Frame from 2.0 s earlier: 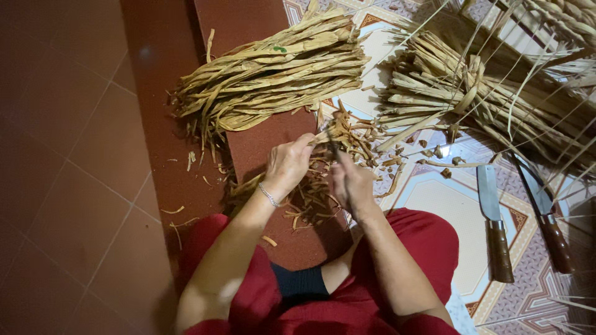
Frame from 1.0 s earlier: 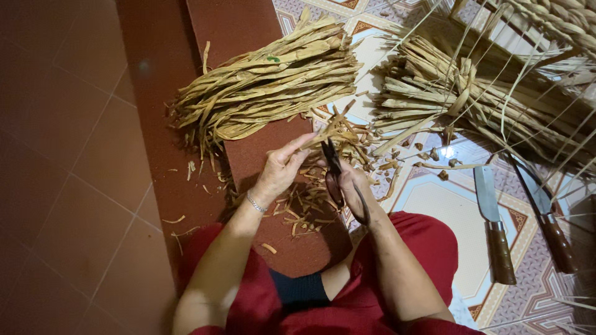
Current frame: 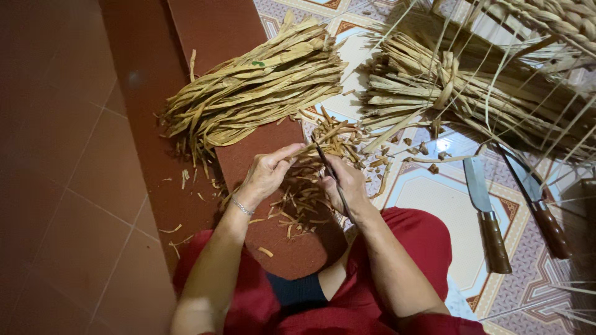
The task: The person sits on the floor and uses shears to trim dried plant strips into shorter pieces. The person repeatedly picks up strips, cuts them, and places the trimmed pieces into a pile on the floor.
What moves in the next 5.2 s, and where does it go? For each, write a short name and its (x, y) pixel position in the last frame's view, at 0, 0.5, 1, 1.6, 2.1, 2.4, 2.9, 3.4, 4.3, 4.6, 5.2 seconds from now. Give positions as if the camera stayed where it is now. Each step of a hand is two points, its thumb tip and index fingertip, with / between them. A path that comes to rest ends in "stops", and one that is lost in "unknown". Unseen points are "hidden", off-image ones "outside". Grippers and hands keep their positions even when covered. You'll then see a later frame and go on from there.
black metal shears: (331, 172) (332, 170) (333, 170) (356, 159) (330, 169) (331, 166) (361, 157) (332, 172) (326, 170) stops
handful of dried plant strips: (287, 166) (287, 166) (292, 165) (294, 163) (286, 162) (290, 168) (287, 159) (281, 151) (282, 157) (284, 160) (287, 161)
left hand: (286, 159)/(301, 144) (293, 161)/(301, 145) (293, 158)/(299, 143) (292, 155)/(294, 151) (286, 147)/(290, 151) (294, 153)/(295, 154) (284, 147)/(289, 150) (287, 151)/(289, 146) (291, 155)/(295, 150) (292, 153)/(297, 153) (294, 154)/(298, 160)
right hand: (327, 174)/(323, 154) (348, 154)/(312, 170) (346, 155)/(317, 167) (369, 151)/(338, 159) (330, 171)/(323, 161) (332, 168)/(325, 166) (376, 149)/(345, 150) (346, 168)/(317, 165) (327, 169)/(317, 171) (324, 171)/(321, 161) (324, 171)/(322, 166)

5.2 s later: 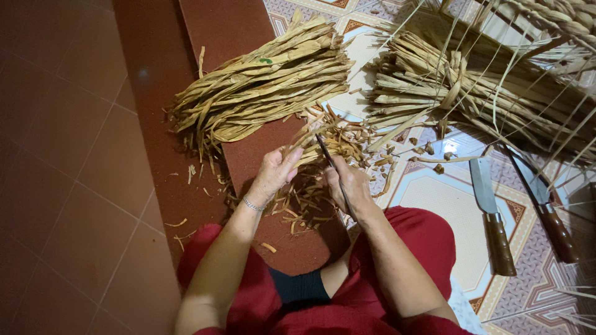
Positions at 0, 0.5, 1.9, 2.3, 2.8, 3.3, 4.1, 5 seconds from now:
black metal shears: (332, 166) (358, 160) (337, 173) (360, 164) (339, 169) (349, 165) (356, 162) (344, 169)
handful of dried plant strips: (292, 158) (286, 154) (268, 151) (267, 150) (280, 158) (284, 159) (282, 159) (269, 155)
left hand: (299, 151)/(303, 157) (287, 146)/(292, 154) (277, 140)/(282, 147) (270, 138)/(278, 144) (287, 147)/(291, 157) (289, 149)/(292, 160) (288, 150)/(291, 161) (281, 144)/(281, 157)
right hand: (329, 168)/(327, 163) (370, 148)/(343, 153) (357, 160)/(322, 168) (372, 164)/(339, 157) (350, 160)/(326, 161) (357, 159)/(335, 154) (374, 151)/(340, 155) (358, 161)/(330, 164)

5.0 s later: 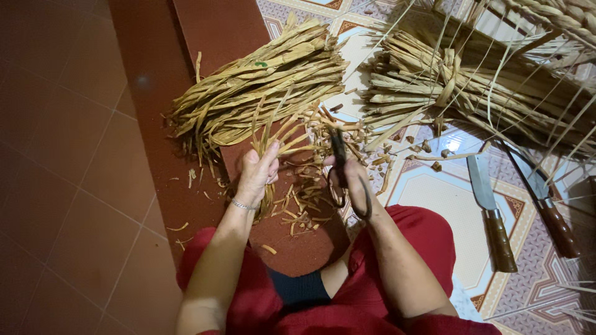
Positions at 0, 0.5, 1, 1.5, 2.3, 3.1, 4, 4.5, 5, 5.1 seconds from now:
black metal shears: (341, 167) (340, 165) (366, 157) (337, 166) (360, 158) (338, 163) (394, 146) (400, 146) (401, 147) (411, 149)
handful of dried plant strips: (266, 155) (273, 157) (267, 157) (263, 155) (261, 156) (258, 155) (128, 132) (189, 14) (209, 90) (225, 90)
left hand: (278, 144)/(279, 157) (284, 149)/(285, 158) (282, 149)/(284, 147) (277, 147)/(280, 152) (273, 146)/(278, 153) (270, 145)/(276, 152) outside/(32, 51) outside (141, 74)/(155, 87) (175, 96)/(163, 111)
right hand: (354, 158)/(327, 163) (349, 157)/(328, 159) (386, 145)/(352, 151) (347, 158)/(324, 160) (375, 151)/(345, 155) (341, 161)/(329, 163) (419, 128)/(384, 135) (423, 132)/(389, 137) (423, 134)/(389, 139) (434, 135)/(399, 139)

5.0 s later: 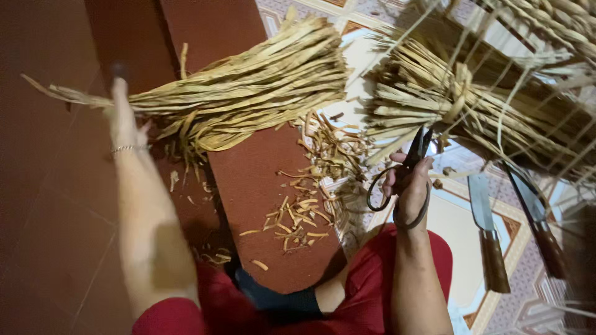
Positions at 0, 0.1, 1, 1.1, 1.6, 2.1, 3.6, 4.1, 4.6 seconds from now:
black metal shears: (407, 170) (417, 172) (533, 238) (530, 234) (476, 197) (424, 173) (470, 175) (464, 166) (453, 161)
handful of dried plant strips: (196, 91) (214, 91) hidden hidden hidden hidden hidden hidden hidden
single long dried strip: (451, 176) (451, 176) (451, 176) (450, 184) (352, 204) (371, 213) (428, 194) (430, 187) (430, 172)
pile of small plant clippings: (321, 172) (321, 172) (321, 172) (321, 172) (296, 193) (290, 181) (290, 172) (272, 217) (246, 199)
left hand: (116, 72)/(132, 85) (157, 98)/(143, 112) (444, 200)/(448, 180) (420, 181)/(431, 180) (310, 206)/(302, 194) (306, 215)/(310, 213) (357, 139)/(348, 125) (275, 207)/(273, 194) (298, 206)/(305, 191)
right hand: (433, 160)/(393, 159) (444, 162)/(404, 160) (557, 231)/(538, 214) (555, 229)/(535, 212) (473, 176)/(472, 181) (414, 172)/(425, 165) (454, 162)/(464, 161) (445, 155)/(458, 154) (439, 144)/(450, 142)

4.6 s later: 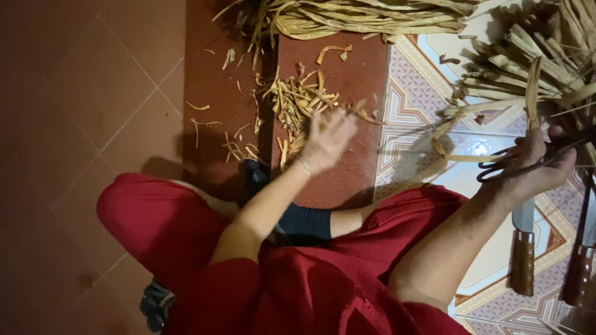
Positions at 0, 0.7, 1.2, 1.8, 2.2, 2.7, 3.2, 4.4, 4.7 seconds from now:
black metal shears: (540, 154) (545, 144) (547, 145) (542, 148) (557, 151) (566, 159) (557, 157) (424, 126) (428, 124)
single long dried strip: (503, 156) (488, 158) (485, 160) (500, 154) (500, 162) (498, 172) (493, 167) (348, 127) (351, 127)
pile of small plant clippings: (300, 104) (247, 96) stops
left hand: (342, 138)/(358, 124) (392, 142)/(407, 130) (285, 66)/(294, 59) (315, 168)/(327, 143) (310, 83)/(308, 74) (443, 63)/(458, 54) (292, 70)/(299, 65) (421, 94)/(422, 89) (420, 106)/(419, 100)
right hand: (536, 130)/(550, 132) (528, 126)/(545, 126) (527, 128)/(545, 127) (542, 128)/(550, 129) (543, 131)/(559, 133) (550, 142)/(569, 141) (541, 137)/(557, 140) (428, 121)/(414, 108) (430, 125)/(415, 114)

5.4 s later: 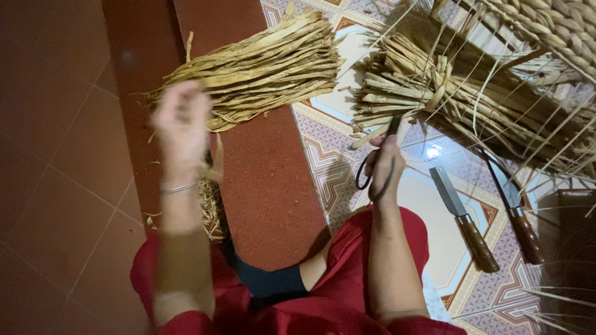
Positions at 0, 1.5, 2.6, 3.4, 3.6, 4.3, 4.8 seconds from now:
black metal shears: (384, 154) (373, 155) (403, 178) (485, 164) (557, 130) outside (587, 138)
single long dried strip: (210, 154) (235, 104) (235, 104) (235, 104) (235, 104) hidden hidden
tied bundle of dried stalks: (456, 96) (456, 96) (467, 124) (420, 157) (424, 156) (327, 144) (229, 127)
unfinished woven basket: (545, 28) (545, 28) (545, 28) (545, 28) outside outside outside
left hand: (204, 92)/(204, 83) (362, 119)/(366, 78) (424, 132)/(480, 102) (382, 192)/(411, 134) (401, 190)/(422, 126) (296, 157)/(334, 135) (206, 186)/(180, 138)
right hand: (393, 137)/(373, 144) (360, 151)/(370, 146) (393, 166)/(407, 163) (487, 150)/(478, 146) (566, 110)/(546, 119) outside (594, 114)/(585, 119)

